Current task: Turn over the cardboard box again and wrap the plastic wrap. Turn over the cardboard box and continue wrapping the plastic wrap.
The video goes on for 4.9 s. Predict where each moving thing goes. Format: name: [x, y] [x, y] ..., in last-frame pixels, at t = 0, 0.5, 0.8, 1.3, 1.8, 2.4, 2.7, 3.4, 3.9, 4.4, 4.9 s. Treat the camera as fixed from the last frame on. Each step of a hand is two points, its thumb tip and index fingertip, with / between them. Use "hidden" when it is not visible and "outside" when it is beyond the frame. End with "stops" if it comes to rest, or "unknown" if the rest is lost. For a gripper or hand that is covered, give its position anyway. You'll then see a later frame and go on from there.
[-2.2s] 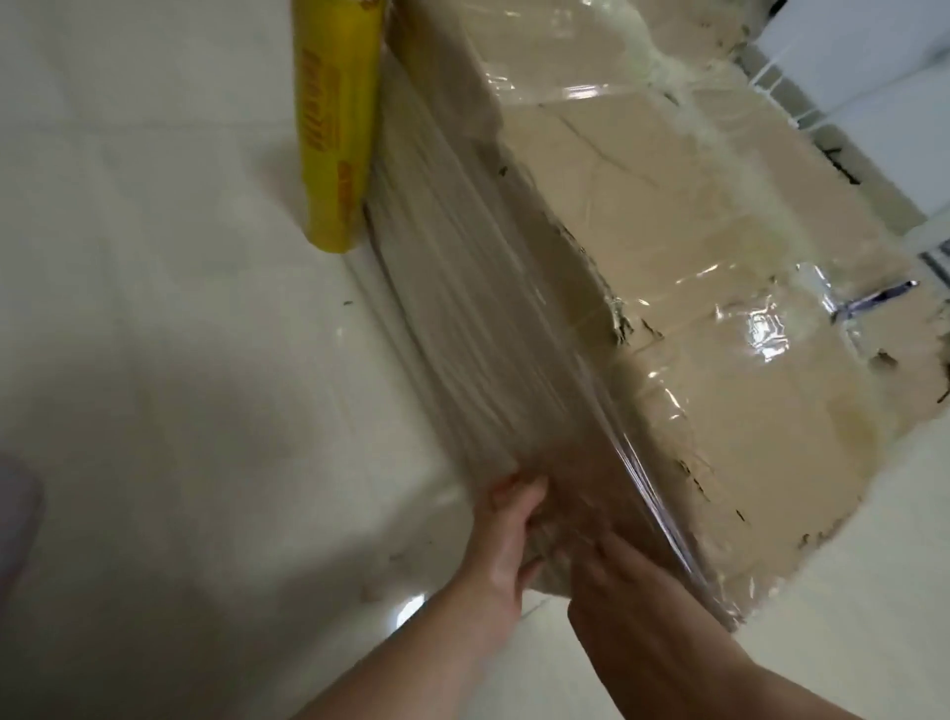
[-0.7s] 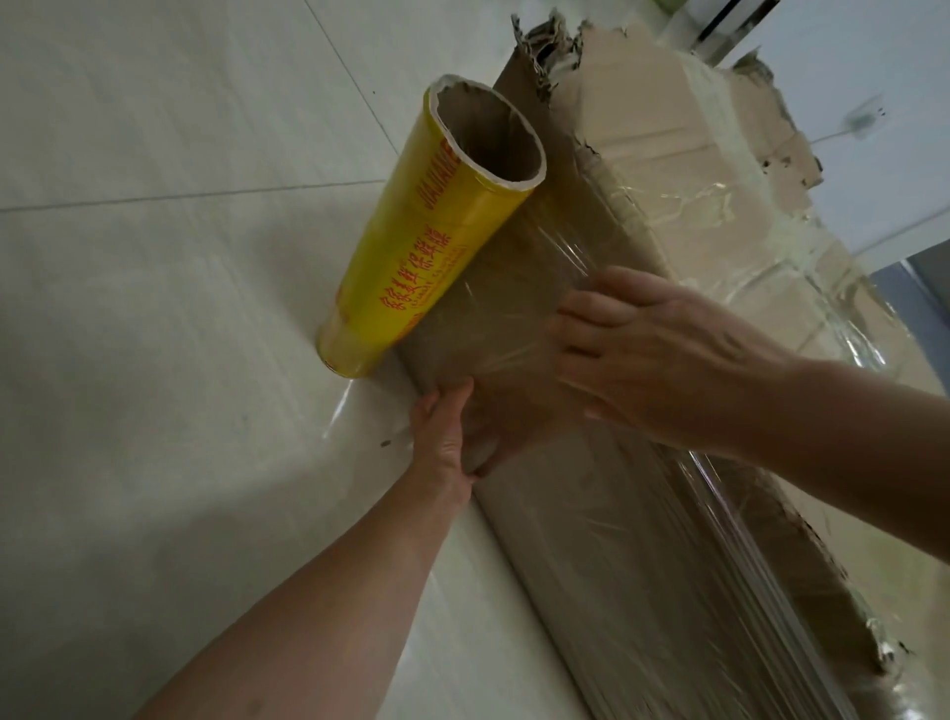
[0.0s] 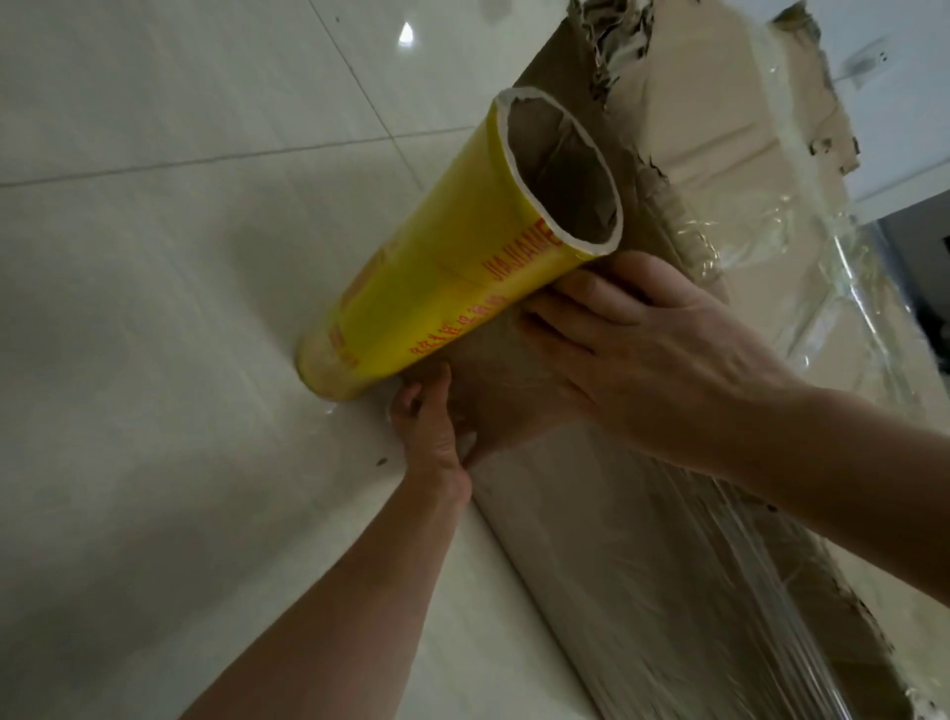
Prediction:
yellow roll of plastic wrap: [445, 267] [445, 267] [445, 267] [445, 267] [408, 259] [426, 243] [390, 212] [427, 156] [424, 296] [373, 287] [361, 169]
left hand: [448, 360]/[433, 376] [418, 418]/[414, 414] [367, 432]/[365, 431] unknown
right hand: [581, 362]/[550, 312] [642, 367]/[563, 359] [670, 220]/[587, 220] [688, 67]/[609, 174] [438, 68]/[438, 166] [447, 162]/[466, 124] [397, 92]/[397, 37] outside [484, 180]/[436, 228] [411, 156]/[420, 201] outside/[337, 11]

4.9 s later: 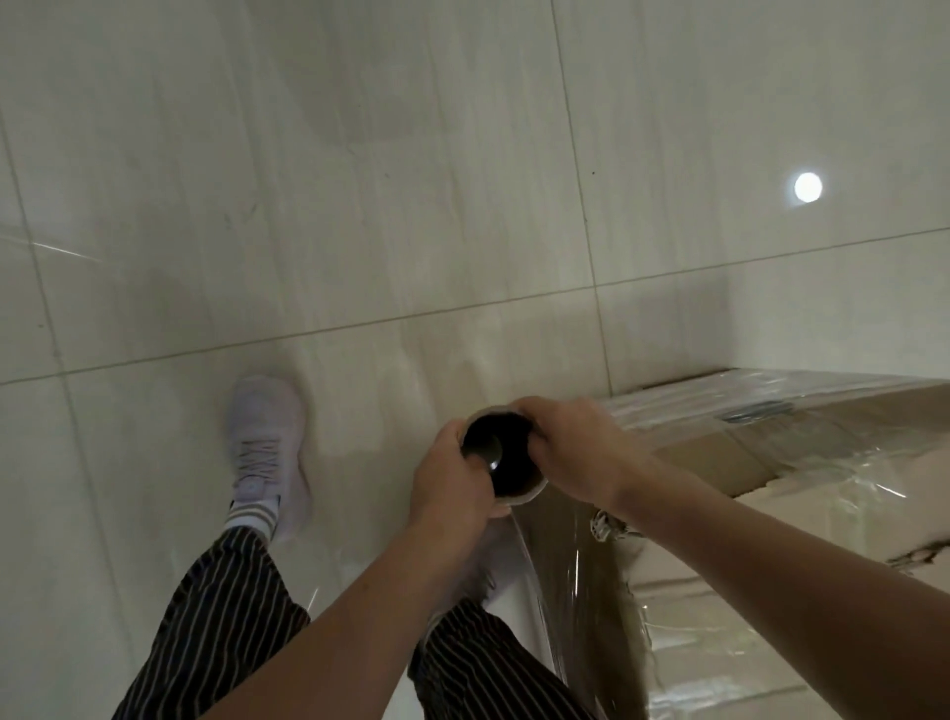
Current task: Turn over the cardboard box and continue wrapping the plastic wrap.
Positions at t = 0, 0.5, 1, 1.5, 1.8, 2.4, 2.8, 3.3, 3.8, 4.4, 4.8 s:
yellow roll of plastic wrap: [499, 451] [563, 368] [599, 353] [651, 348] [681, 343] [718, 345] [778, 310] [773, 295] [828, 288] [876, 283] [868, 294]
left hand: [470, 455]/[491, 422] [538, 335]/[536, 318] [585, 316]/[589, 293] [638, 303]/[645, 280] [674, 306]/[684, 280] [736, 307]/[751, 287] [792, 276]/[810, 253] [795, 249]/[810, 232] [848, 240]/[871, 223] [885, 253]/[901, 234] [897, 248]/[922, 231]
right hand: [524, 426]/[502, 407] [577, 331]/[563, 319] [639, 336]/[636, 314] [659, 365]/[664, 370] [718, 343]/[729, 332] [732, 365]/[734, 363] [819, 285]/[824, 270] [809, 308]/[828, 298] [856, 302]/[878, 302] [927, 289]/[945, 272] [883, 312]/[897, 324]

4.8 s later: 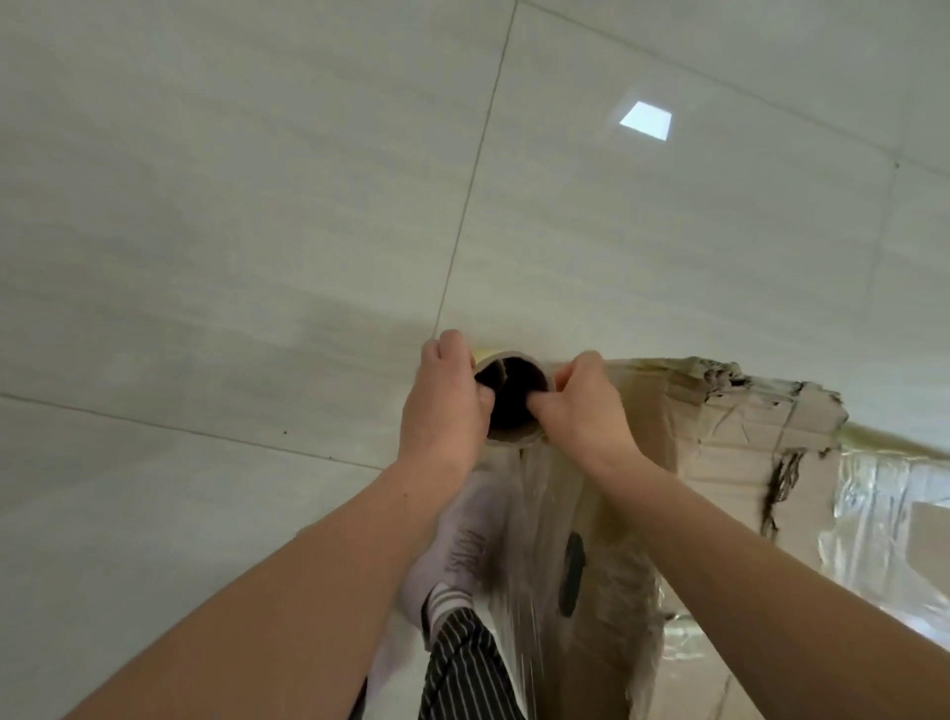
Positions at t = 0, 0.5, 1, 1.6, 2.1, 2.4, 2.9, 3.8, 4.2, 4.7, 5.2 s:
yellow roll of plastic wrap: [509, 393] [533, 334] [533, 332] [584, 273] [587, 277] [658, 254] [675, 253] [731, 278] [777, 278] [786, 280] [855, 288]
left hand: [474, 375]/[467, 358] [498, 311]/[498, 292] [501, 313]/[500, 286] [557, 243]/[563, 221] [564, 248]/[568, 224] [636, 228]/[641, 203] [661, 218]/[670, 198] [725, 234]/[742, 223] [775, 237]/[794, 229] [793, 233]/[807, 227] [851, 254]/[876, 250]
right hand: [534, 392]/[552, 378] [561, 295]/[548, 278] [568, 342]/[570, 311] [620, 258]/[617, 232] [624, 279]/[626, 267] [694, 226]/[683, 208] [697, 272]/[707, 264] [730, 300]/[744, 297] [810, 284]/[825, 270] [777, 306]/[786, 310] [882, 298]/[881, 292]

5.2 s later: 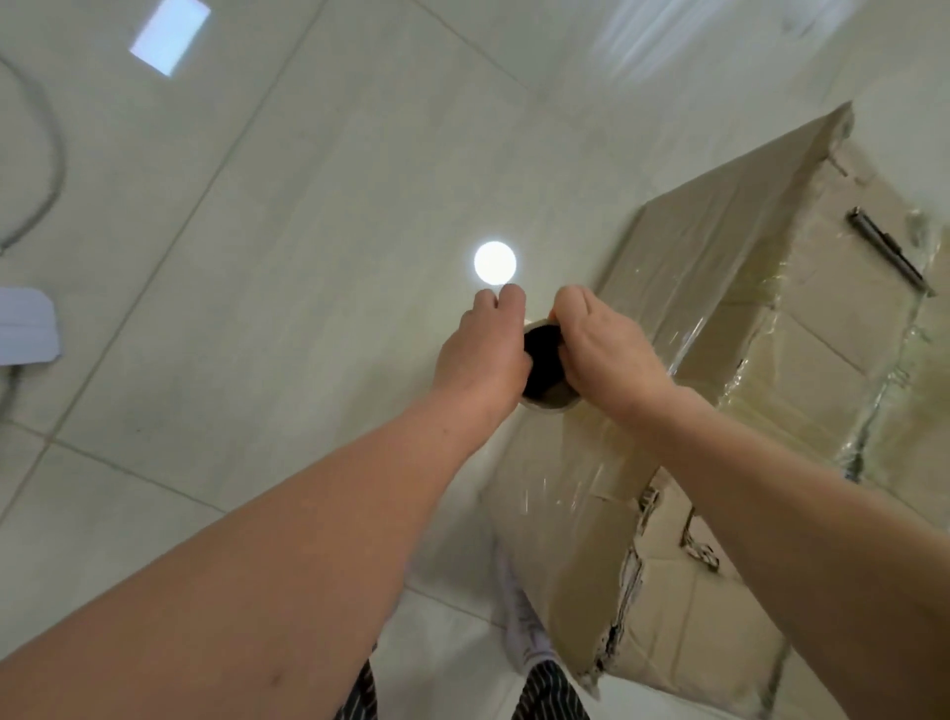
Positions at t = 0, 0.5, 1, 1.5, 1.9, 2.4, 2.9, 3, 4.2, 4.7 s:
yellow roll of plastic wrap: [545, 364] [544, 373] [578, 335] [564, 328] [587, 275] [564, 288] stops
left hand: [506, 343]/[512, 322] [517, 338]/[521, 308] [578, 305]/[578, 277] [583, 288]/[585, 263] [613, 239]/[618, 214] [641, 230]/[611, 229] [633, 251]/[603, 224] [620, 283]/[607, 244] [546, 619]/[594, 642] unknown
right hand: [565, 329]/[557, 322] [576, 374]/[589, 367] [646, 299]/[644, 285] [628, 330]/[646, 324] [691, 240]/[684, 222] [679, 233]/[682, 234] [727, 250]/[750, 250] [736, 294]/[765, 291] [727, 702]/[728, 676] [647, 650]/[658, 638]

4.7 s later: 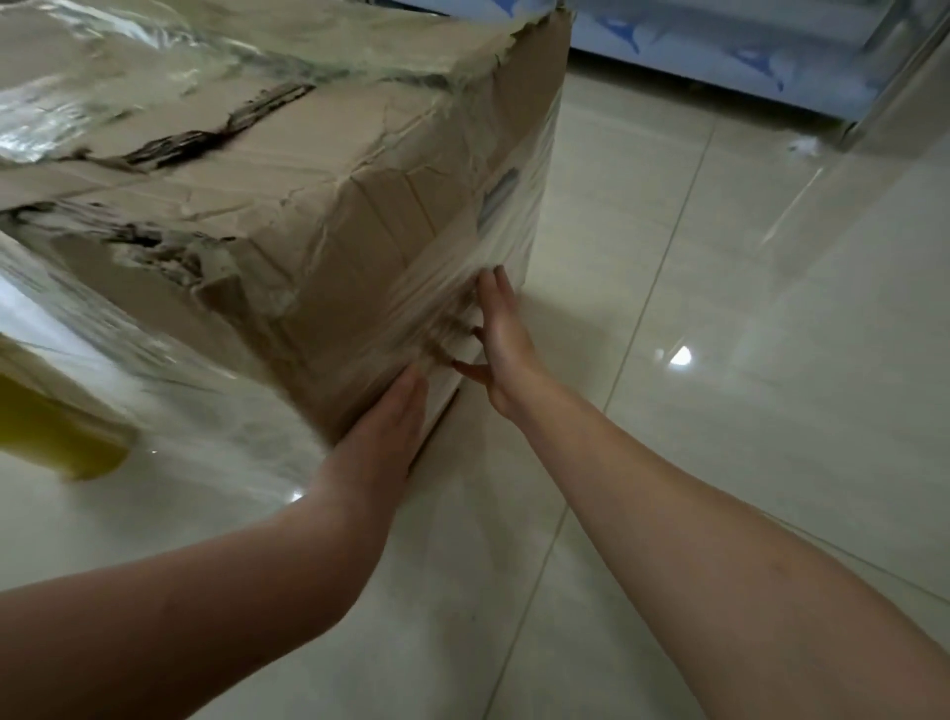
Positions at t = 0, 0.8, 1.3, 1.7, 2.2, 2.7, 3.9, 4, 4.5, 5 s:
yellow roll of plastic wrap: [37, 419] [37, 419] [37, 419] [37, 419] [37, 419] outside outside stops
right hand: [484, 268]/[497, 264] [393, 598]/[378, 552] [272, 492]/[264, 449] [276, 465]/[265, 429] [250, 430]/[256, 412] [217, 418]/[229, 406] [85, 339]/[95, 347] [83, 364]/[94, 361] [129, 389]/[130, 371] [85, 358]/[89, 343]

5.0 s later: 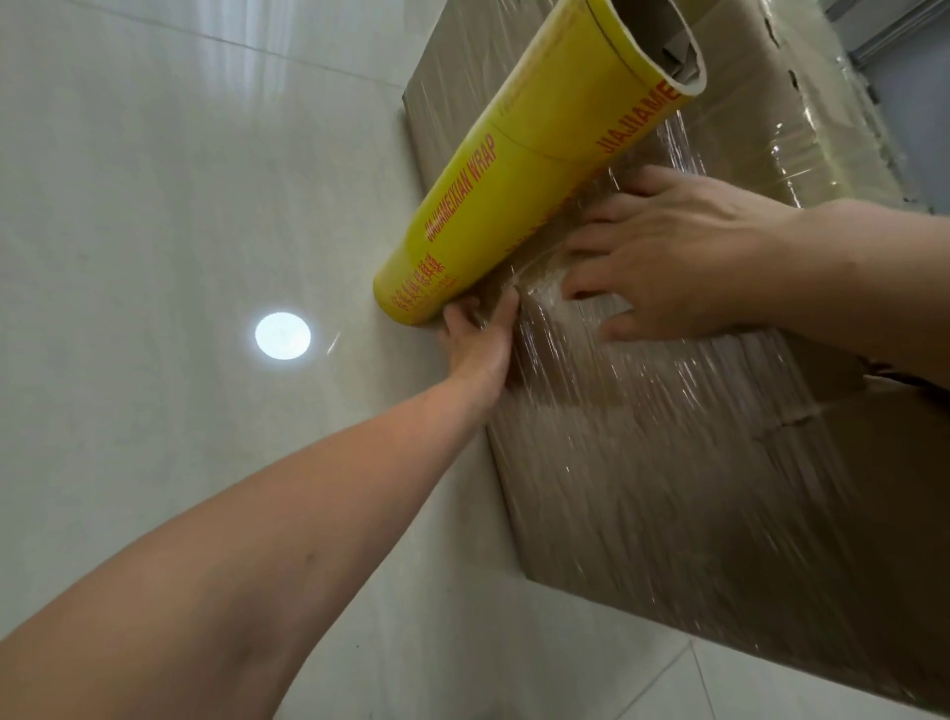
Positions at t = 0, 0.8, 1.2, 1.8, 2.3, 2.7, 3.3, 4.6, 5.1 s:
yellow roll of plastic wrap: [520, 160] [520, 160] [520, 160] [510, 150] [482, 168] [494, 121] [532, 170] [447, 95] [417, 13]
left hand: [523, 282]/[488, 301] [517, 309]/[493, 302] [411, 186]/[393, 230] outside outside outside outside outside outside
right hand: [578, 334]/[550, 291] [611, 244]/[571, 246] [936, 107]/[775, 74] outside/[605, 23] outside/[538, 34] outside outside outside outside

